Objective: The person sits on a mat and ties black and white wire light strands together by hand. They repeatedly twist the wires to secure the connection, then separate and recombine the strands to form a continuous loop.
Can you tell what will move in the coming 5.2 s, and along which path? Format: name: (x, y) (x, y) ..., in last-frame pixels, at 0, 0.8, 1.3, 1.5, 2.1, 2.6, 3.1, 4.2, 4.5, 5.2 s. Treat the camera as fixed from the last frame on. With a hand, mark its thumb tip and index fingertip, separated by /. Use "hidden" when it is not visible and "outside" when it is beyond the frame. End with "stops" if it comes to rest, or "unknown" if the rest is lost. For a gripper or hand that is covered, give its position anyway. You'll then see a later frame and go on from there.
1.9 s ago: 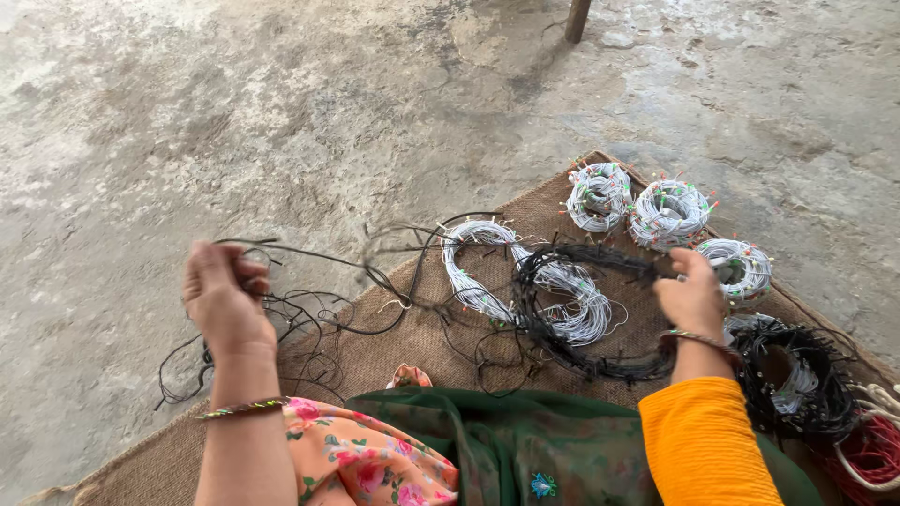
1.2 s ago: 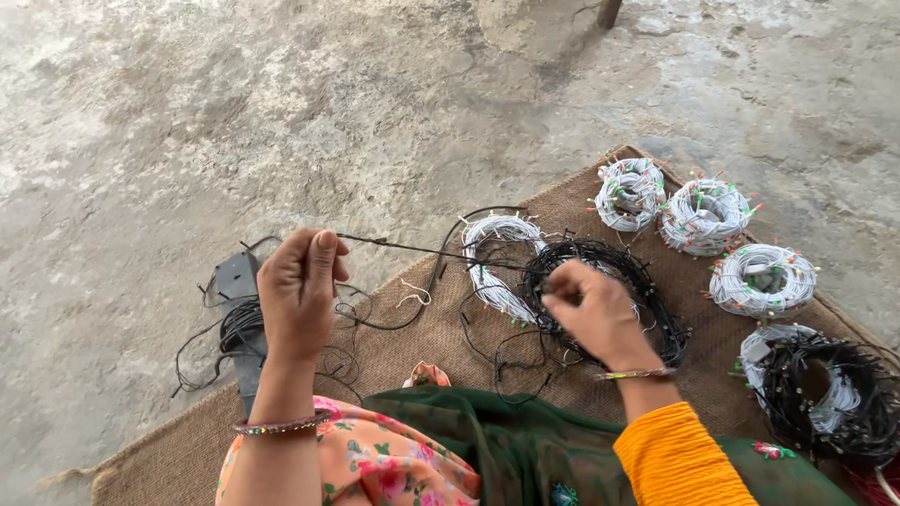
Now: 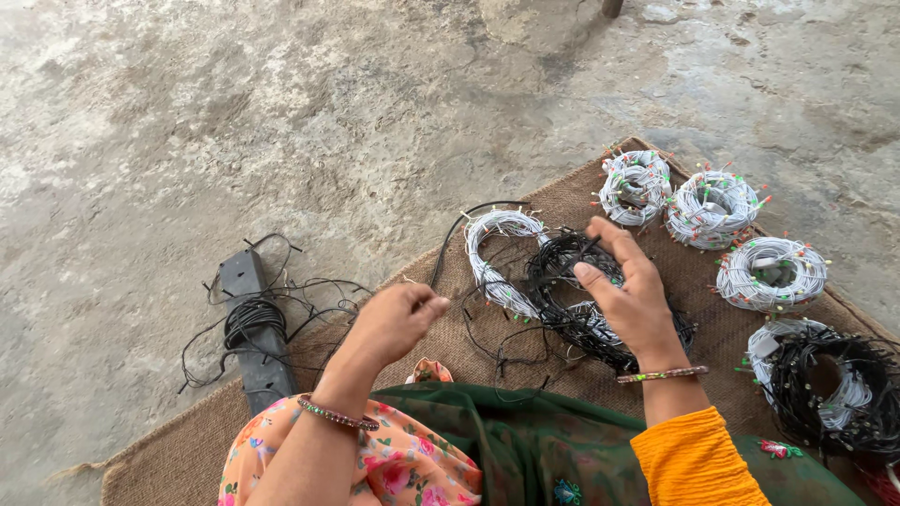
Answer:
loose black light strand: (450, 302) (394, 255) (482, 290) (482, 293) (492, 296) (477, 303) (472, 287) (492, 285) (492, 295) (487, 299)
left hand: (446, 303)/(436, 308) (363, 222)/(380, 237) (460, 284)/(461, 288) (438, 268)/(445, 278) (473, 303)/(473, 291) (470, 298)/(465, 296) (459, 276)/(462, 281) (439, 295)/(435, 299) (459, 311)/(472, 302) (464, 305)/(471, 301)
right hand: (579, 269)/(588, 229) (644, 285)/(634, 251) (506, 335)/(514, 305) (506, 336)/(516, 328) (517, 304)/(515, 292) (483, 318)/(486, 311) (486, 312)/(490, 285) (621, 240)/(604, 257) (583, 253)/(566, 271) (584, 278)/(581, 253)

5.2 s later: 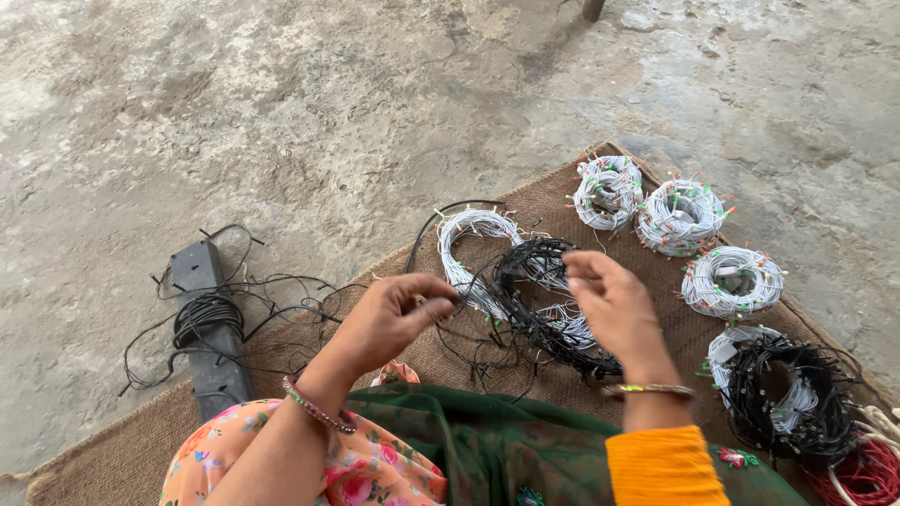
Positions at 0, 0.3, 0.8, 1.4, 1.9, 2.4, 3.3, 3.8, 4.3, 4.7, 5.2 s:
loose black light strand: (471, 302) (484, 348) (453, 289) (478, 296) (476, 296) (477, 294) (462, 287) (469, 290) (477, 323) (480, 308) (479, 264)
left hand: (448, 309)/(455, 304) (466, 368)/(474, 360) (440, 302)/(439, 301) (451, 312)/(457, 297) (459, 310)/(457, 316) (457, 299)/(468, 300) (437, 275)/(442, 287) (437, 293)/(453, 290) (458, 327)/(465, 316) (451, 308)/(452, 301) (373, 237)/(373, 237)
right hand: (568, 284)/(566, 258) (528, 272)/(527, 271) (757, 232)/(656, 200) (505, 308)/(504, 307) (512, 289)/(506, 290) (491, 301)/(476, 297) (488, 317)/(489, 307) (494, 308)/(507, 303) (532, 308)/(540, 284) (521, 309)/(517, 293) (665, 283)/(661, 275)

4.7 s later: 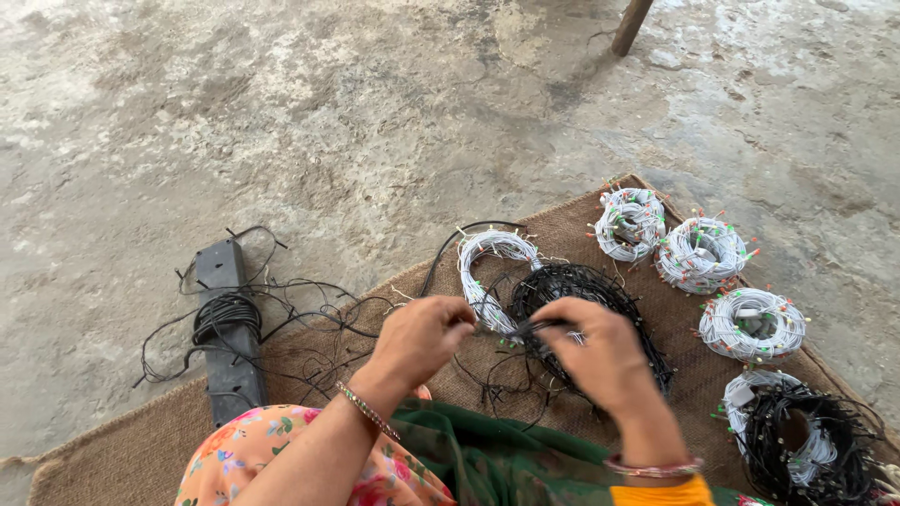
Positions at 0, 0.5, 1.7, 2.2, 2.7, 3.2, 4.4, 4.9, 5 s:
coil of black string lights: (588, 332) (588, 332) (588, 332) (588, 332) (578, 342) (573, 331) stops
loose black light strand: (499, 332) (500, 286) (433, 334) (391, 305) (358, 284) (295, 281) (436, 272) (242, 194) (184, 174)
left hand: (471, 329)/(472, 322) (399, 251)/(398, 252) (428, 321)/(439, 283) (405, 346)/(412, 320) (352, 284)/(317, 272) (300, 254)/(271, 236) (490, 325)/(504, 318) (390, 281)/(404, 234) (368, 243)/(375, 186)
right hand: (541, 337)/(538, 320) (683, 322)/(679, 314) (537, 359)/(537, 318) (528, 389)/(517, 338) (541, 381)/(559, 322) (565, 348)/(573, 324) (495, 362)/(513, 280) (535, 360)/(544, 289) (528, 350)/(541, 283)

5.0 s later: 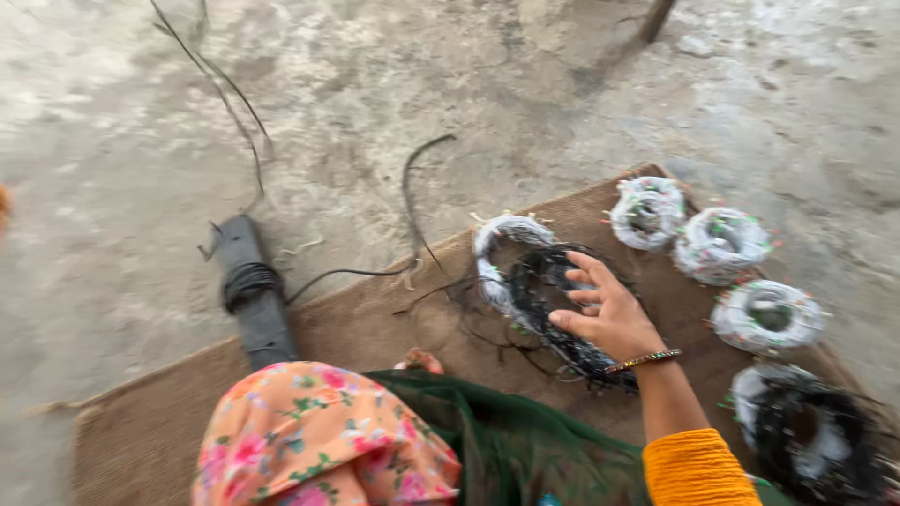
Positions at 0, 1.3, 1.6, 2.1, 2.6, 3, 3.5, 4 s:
loose black light strand: (253, 134) (375, 252) (385, 241) (384, 229) (386, 223) (399, 222) (409, 222) (416, 220)
left hand: (412, 208)/(421, 153) (495, 306)/(481, 287) (534, 303)/(507, 288) (496, 229)/(525, 284) (464, 206)/(510, 245) (488, 213)/(531, 246) (556, 286)/(567, 255) (544, 259)/(552, 277)
right hand: (558, 322)/(574, 259) (548, 318)/(550, 279) (537, 307)/(540, 285) (565, 290)/(558, 277) (539, 375)/(534, 369) (577, 290)/(579, 276) (629, 252)/(618, 247) (574, 300)/(569, 260)

